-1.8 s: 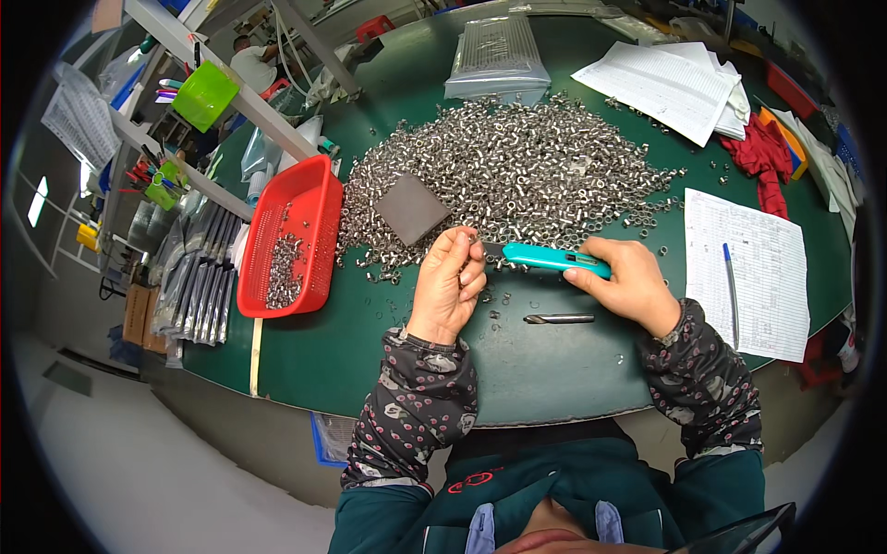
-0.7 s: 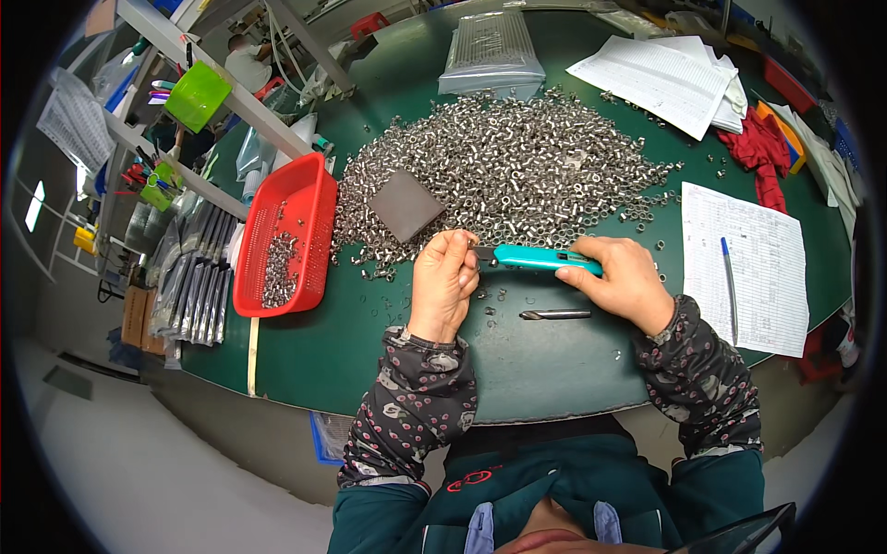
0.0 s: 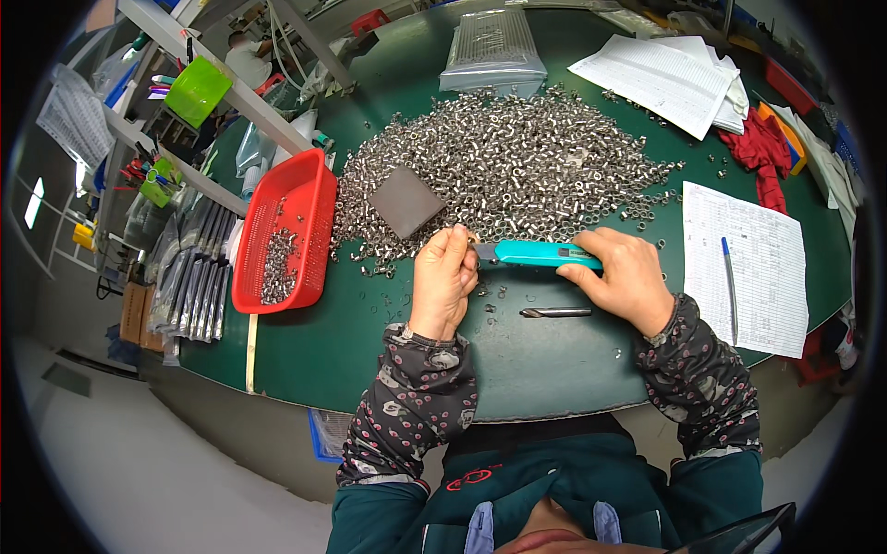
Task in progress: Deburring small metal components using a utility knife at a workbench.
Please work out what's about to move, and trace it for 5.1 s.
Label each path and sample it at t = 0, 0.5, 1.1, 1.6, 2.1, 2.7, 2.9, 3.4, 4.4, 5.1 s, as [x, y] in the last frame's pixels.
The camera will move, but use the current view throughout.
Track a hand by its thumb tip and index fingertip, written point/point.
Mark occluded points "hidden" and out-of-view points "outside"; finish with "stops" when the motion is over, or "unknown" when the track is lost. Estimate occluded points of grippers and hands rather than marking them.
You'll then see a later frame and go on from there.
teal utility knife: [539, 253] [543, 254] [549, 256] [553, 253] [552, 242] [544, 251] [544, 254] [542, 251] [547, 247] [556, 230]
small metal ring: [470, 241] [473, 242] [484, 257] [496, 264] [474, 239] stops
left hand: [456, 227]/[471, 240] [461, 227]/[472, 246] [481, 244]/[480, 265] [490, 254]/[488, 273] [463, 231]/[471, 234] [462, 231]/[469, 226] [463, 232]/[471, 229] [462, 232]/[472, 232] [458, 229]/[472, 237] [454, 225]/[473, 244]
right hand: [566, 273]/[582, 252] [571, 269]/[587, 249] [586, 265]/[599, 241] [598, 259]/[600, 228] [582, 261]/[596, 236] [566, 271]/[578, 257] [565, 274]/[576, 259] [567, 269]/[581, 250] [570, 266]/[584, 252] [575, 255]/[593, 239]

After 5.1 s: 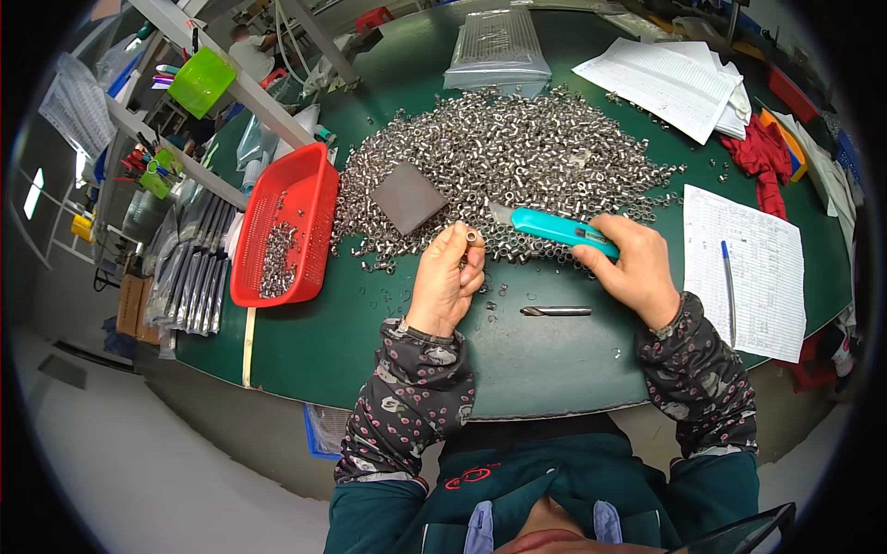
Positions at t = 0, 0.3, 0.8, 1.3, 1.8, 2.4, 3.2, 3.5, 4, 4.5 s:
teal utility knife: [556, 229] [547, 231] [550, 223] [549, 226] [544, 240] [543, 249] [582, 196] [572, 200] [593, 151] [600, 150]
left hand: [454, 223]/[472, 242] [463, 225]/[480, 239] [470, 230]/[482, 230] [463, 229]/[480, 226] [459, 228]/[471, 226] [461, 228]/[470, 228] [412, 221]/[417, 210] [261, 198]/[263, 192] [378, 203]/[380, 191] [575, 281]/[578, 267]
right hand: [574, 253]/[592, 239] [563, 258]/[585, 247] [563, 254]/[588, 244] [565, 256]/[590, 246] [564, 266]/[586, 250] [561, 269]/[583, 255] [590, 224]/[609, 226] [589, 227]/[610, 230] [608, 195]/[608, 205] [613, 190]/[610, 202]

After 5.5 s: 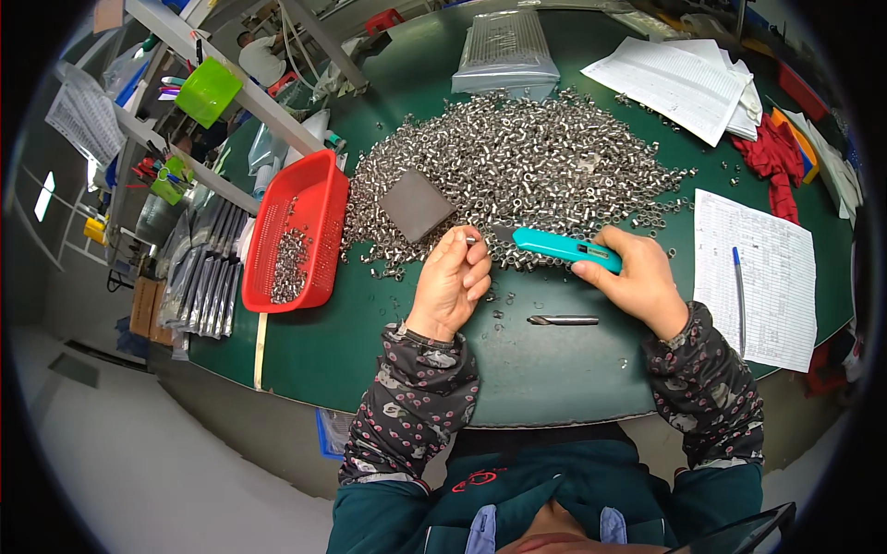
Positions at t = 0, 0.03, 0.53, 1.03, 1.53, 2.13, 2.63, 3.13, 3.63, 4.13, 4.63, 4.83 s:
teal utility knife: [557, 245] [557, 246] [554, 255] [549, 262] [549, 263] [549, 261] [549, 260] [552, 263] [560, 259] [557, 251] [549, 260] [550, 262]
small metal ring: [470, 240] [471, 240] [477, 239] [481, 243] [483, 246] [483, 244] [482, 245] [489, 258] [501, 265] [481, 238] stops
left hand: [458, 233]/[474, 233] [459, 234]/[476, 234] [463, 234]/[477, 232] [469, 236]/[477, 235] [469, 235]/[482, 240] [470, 233]/[483, 243] [475, 234]/[480, 254] [482, 246]/[480, 265] [496, 256]/[492, 272] [472, 235]/[478, 232] [469, 240]/[475, 230] [473, 242]/[480, 235]
right hand: [576, 270]/[598, 257] [575, 271]/[598, 258] [577, 276]/[596, 261] [573, 279]/[590, 266] [574, 282]/[593, 268] [574, 278]/[594, 263] [576, 279]/[595, 259] [589, 277]/[603, 255] [601, 269]/[606, 241] [583, 272]/[601, 252] [575, 280]/[587, 271] [576, 281]/[587, 273]

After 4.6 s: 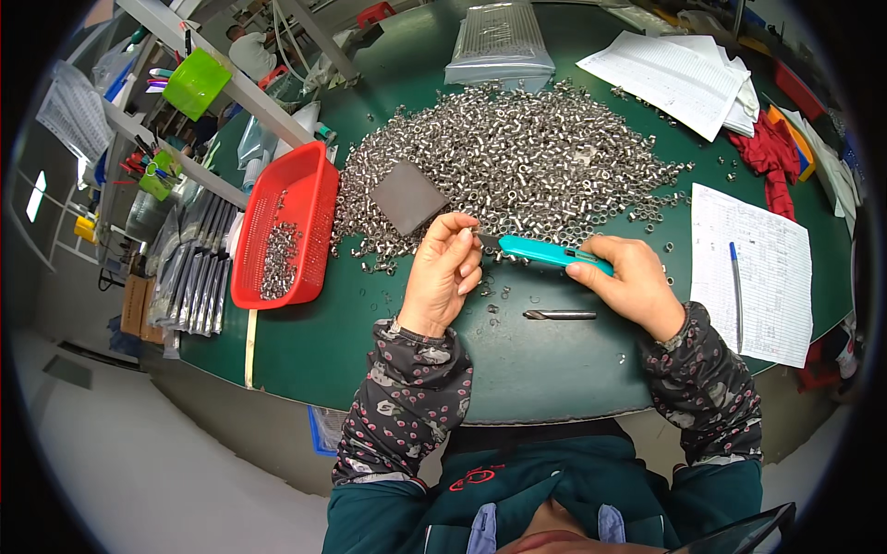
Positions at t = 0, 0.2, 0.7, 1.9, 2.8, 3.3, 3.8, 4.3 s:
teal utility knife: [545, 252] [546, 255] [547, 252] [559, 233] [557, 243] [555, 248] [549, 253] [549, 257]
left hand: [463, 232]/[469, 222] [467, 234]/[474, 227] [465, 234]/[476, 229] [468, 235]/[485, 236] [461, 228]/[480, 228] stops
right hand: [571, 273]/[584, 264] [573, 274]/[584, 266] [575, 270]/[589, 251] [592, 257]/[608, 233] unknown

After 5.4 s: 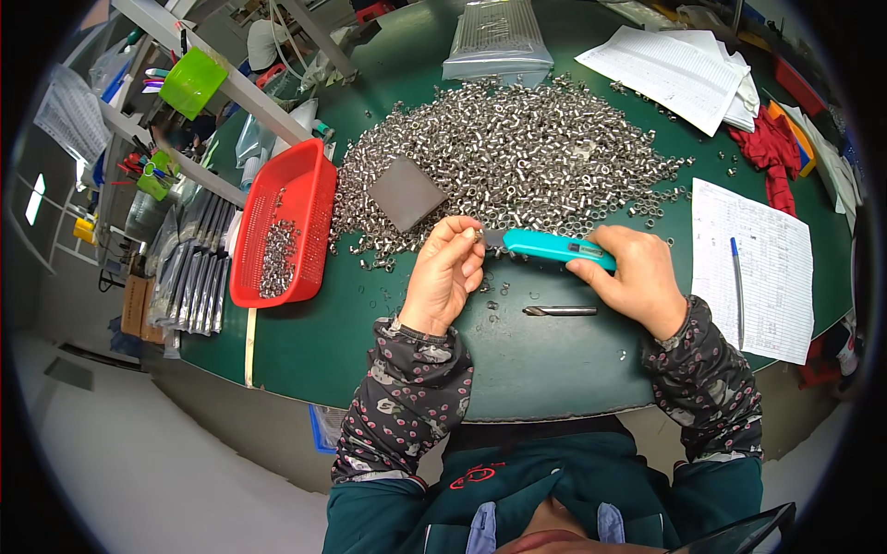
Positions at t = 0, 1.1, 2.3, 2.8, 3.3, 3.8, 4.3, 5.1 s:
teal utility knife: [549, 247] [546, 253] [577, 185] [563, 212] [546, 247] stops
left hand: [468, 230]/[475, 224] [464, 222]/[486, 238] [573, 269]/[567, 263] [472, 224]/[481, 217] [455, 220]/[466, 218] [462, 225]/[473, 224] [461, 223]/[474, 225] [465, 224]/[474, 232]
right hand: [575, 267]/[597, 254] [575, 274]/[593, 254] [596, 216]/[610, 217] [585, 237]/[602, 233] [570, 267]/[586, 255] [573, 270]/[587, 255] [570, 267]/[589, 252] [573, 265]/[593, 247]

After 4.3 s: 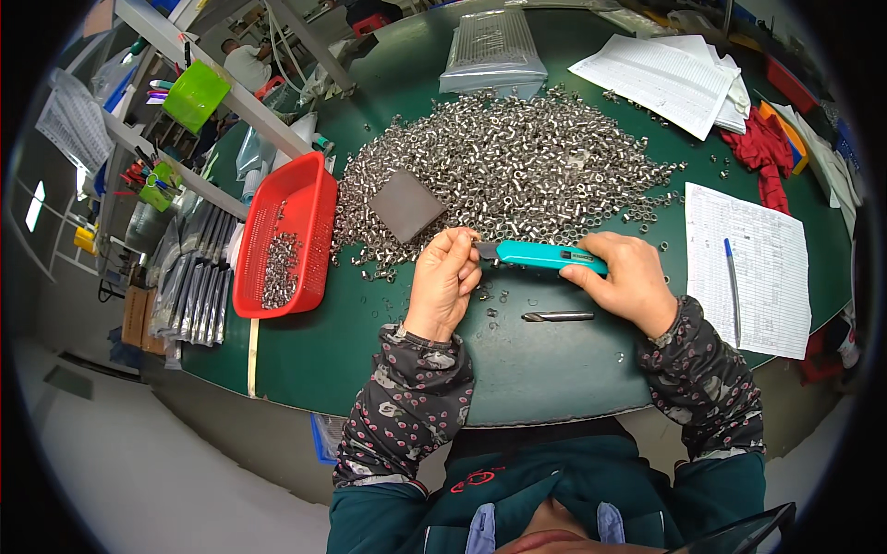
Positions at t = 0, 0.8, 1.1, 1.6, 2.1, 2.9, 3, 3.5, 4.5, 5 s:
small metal ring: [474, 242] [475, 243] [475, 243] [473, 243] [472, 246] [476, 262] [476, 263] [482, 274] [476, 246] [475, 247]
left hand: [461, 233]/[473, 235] [464, 234]/[473, 242] [463, 232]/[473, 242] [462, 229]/[471, 246] [462, 230]/[469, 250] [475, 246]/[465, 263] [476, 249]/[465, 265] [484, 256]/[472, 274] [464, 242]/[470, 235] [464, 242]/[471, 239]
right hand: [567, 273]/[585, 258] [570, 271]/[589, 253] [570, 271]/[589, 253] [571, 274]/[589, 253] [571, 275]/[590, 254] [578, 278]/[592, 256] [579, 279]/[593, 256] [588, 271]/[595, 241] [571, 277]/[584, 263] [573, 272]/[588, 251]

